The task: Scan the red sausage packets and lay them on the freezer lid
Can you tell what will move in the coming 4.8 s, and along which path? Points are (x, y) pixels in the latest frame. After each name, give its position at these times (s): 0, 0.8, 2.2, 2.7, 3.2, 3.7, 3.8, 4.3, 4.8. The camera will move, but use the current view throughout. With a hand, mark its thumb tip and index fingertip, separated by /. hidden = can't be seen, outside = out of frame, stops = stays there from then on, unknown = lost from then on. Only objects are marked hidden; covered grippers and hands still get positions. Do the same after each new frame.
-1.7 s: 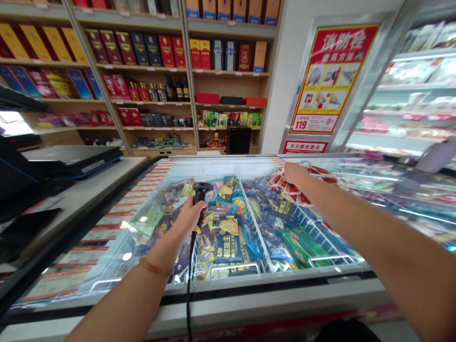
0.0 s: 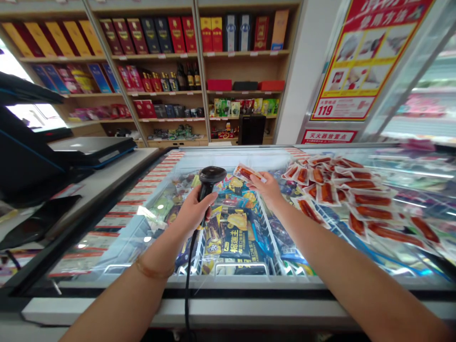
black handheld barcode scanner: (209, 181) (220, 187) (142, 164) (187, 171) (205, 180) (210, 182) (211, 182) stops
red sausage packet: (246, 174) (243, 176) (184, 166) stops
red sausage packet: hidden hidden hidden (298, 194) (257, 201) (236, 174) stops
left hand: (220, 194)/(211, 194) (228, 199)/(221, 202) (153, 166)/(147, 169) (195, 175)/(191, 179) (212, 183)/(206, 187) (214, 187)/(210, 193) (215, 187)/(211, 193) (216, 188)/(211, 194) (217, 190)/(212, 195)
right hand: (251, 174)/(254, 176) (247, 178)/(249, 179) (187, 169)/(193, 157) (300, 198)/(278, 192) (266, 201)/(261, 192) (240, 181)/(241, 172) stops

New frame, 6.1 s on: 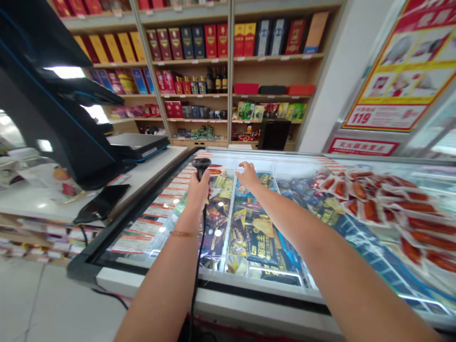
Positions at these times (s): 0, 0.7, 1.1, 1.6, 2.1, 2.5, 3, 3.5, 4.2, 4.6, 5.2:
black handheld barcode scanner: (201, 167) (240, 178) (239, 179) (250, 184) (254, 185) (260, 186) (262, 187) (263, 189) (192, 164) (179, 166) (227, 171)
red sausage packet: hidden hidden (285, 191) (280, 194) (279, 193) (288, 185) (290, 182) (290, 182) (233, 179) (206, 174) (213, 174)
left hand: (210, 169)/(206, 176) (248, 184)/(239, 188) (248, 184)/(239, 188) (257, 190)/(248, 192) (261, 192)/(251, 195) (265, 193)/(256, 197) (268, 195)/(257, 200) (268, 196)/(259, 201) (202, 168)/(199, 173) (190, 168)/(187, 170) (236, 172)/(232, 179)

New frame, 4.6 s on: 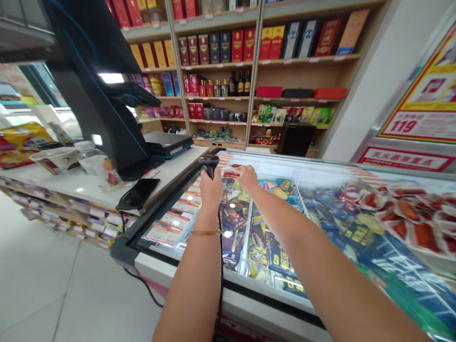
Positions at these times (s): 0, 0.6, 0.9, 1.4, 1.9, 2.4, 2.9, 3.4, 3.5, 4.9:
black handheld barcode scanner: (209, 165) (257, 174) (287, 177) (283, 187) (287, 188) (305, 194) (308, 195) (302, 191) (293, 187) (278, 176)
red sausage packet: hidden hidden (385, 202) (326, 208) (324, 206) (338, 192) (338, 194) (336, 193) (333, 194) (242, 180)
left hand: (219, 168)/(215, 170) (267, 176)/(261, 183) (298, 179)/(286, 187) (292, 191)/(283, 196) (296, 195)/(285, 198) (314, 205)/(298, 206) (317, 207)/(300, 206) (310, 202)/(295, 204) (302, 196)/(290, 199) (287, 177)/(279, 186)
right hand: (237, 177)/(237, 170) (341, 199)/(338, 189) (375, 207)/(364, 201) (308, 204)/(304, 202) (305, 209)/(313, 202) (325, 199)/(326, 188) (325, 199)/(323, 189) (325, 200)/(326, 188) (324, 199)/(325, 188) (333, 196)/(340, 190)

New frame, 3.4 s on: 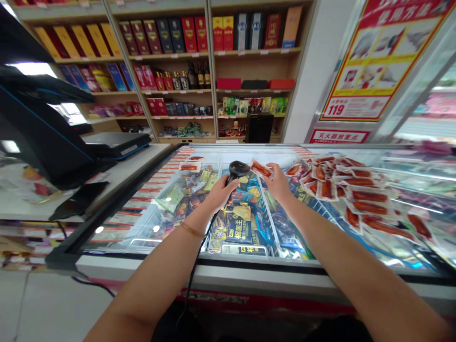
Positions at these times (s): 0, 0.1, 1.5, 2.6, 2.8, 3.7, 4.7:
black handheld barcode scanner: (237, 172) (230, 170) (217, 162) (229, 171) (232, 171) (232, 171) (174, 158)
red sausage packet: (261, 169) (260, 170) (189, 170) (189, 170) (189, 170) (189, 170) hidden
red sausage packet: hidden hidden hidden (260, 172) (258, 165) (254, 164) (198, 158)
left hand: (241, 179)/(235, 184) (237, 176)/(231, 181) (223, 162)/(221, 171) (234, 177)/(228, 182) (236, 178)/(230, 183) (235, 177)/(230, 183) (180, 159)/(182, 167)
right hand: (265, 177)/(265, 167) (264, 177)/(264, 168) (275, 173)/(280, 168) (262, 175)/(262, 171) (261, 169)/(260, 164) (258, 169)/(255, 162) (216, 163)/(213, 158)

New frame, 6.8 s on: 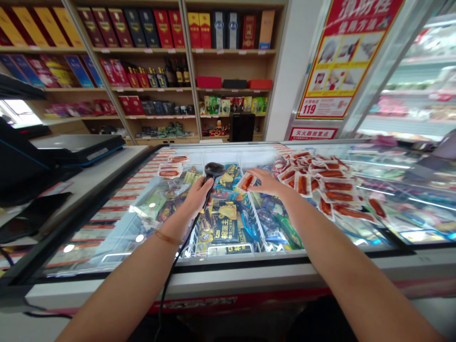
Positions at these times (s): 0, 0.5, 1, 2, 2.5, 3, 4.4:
black handheld barcode scanner: (212, 174) (214, 174) (224, 174) (224, 175) (138, 159) (147, 160) (212, 173)
red sausage packet: (247, 181) (249, 184) (253, 169) (252, 166) (198, 156) (164, 159) (181, 159)
left hand: (216, 178)/(213, 183) (217, 179)/(213, 184) (222, 182)/(220, 186) (223, 182)/(218, 187) (148, 162)/(151, 166) (156, 162)/(157, 167) (215, 178)/(210, 184)
right hand: (249, 189)/(246, 170) (246, 194)/(247, 180) (250, 176)/(256, 167) (254, 173)/(256, 164) (210, 162)/(211, 154) (188, 161)/(191, 153) (279, 174)/(280, 165)

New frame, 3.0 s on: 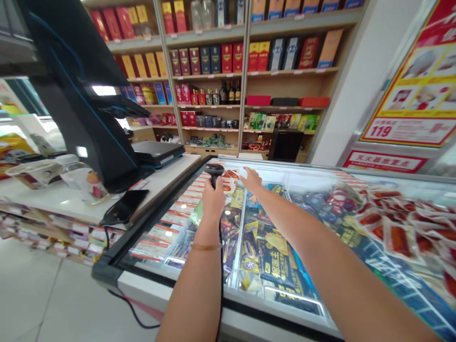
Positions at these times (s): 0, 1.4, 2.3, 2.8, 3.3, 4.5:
black handheld barcode scanner: (214, 173) (278, 198) (283, 202) (289, 202) (298, 204) (292, 202)
red sausage packet: (231, 175) (248, 178) stops
red sausage packet: hidden (359, 206) (320, 223) (320, 202) (320, 198) (311, 194)
left hand: (222, 177)/(220, 180) (284, 206)/(273, 209) (289, 210)/(277, 214) (293, 212)/(281, 215) (298, 216)/(288, 217) (294, 213)/(284, 214)
right hand: (240, 176)/(243, 168) (358, 212)/(357, 201) (322, 232)/(313, 218) (323, 198)/(329, 196) (322, 196)/(328, 199) (312, 200)/(313, 193)

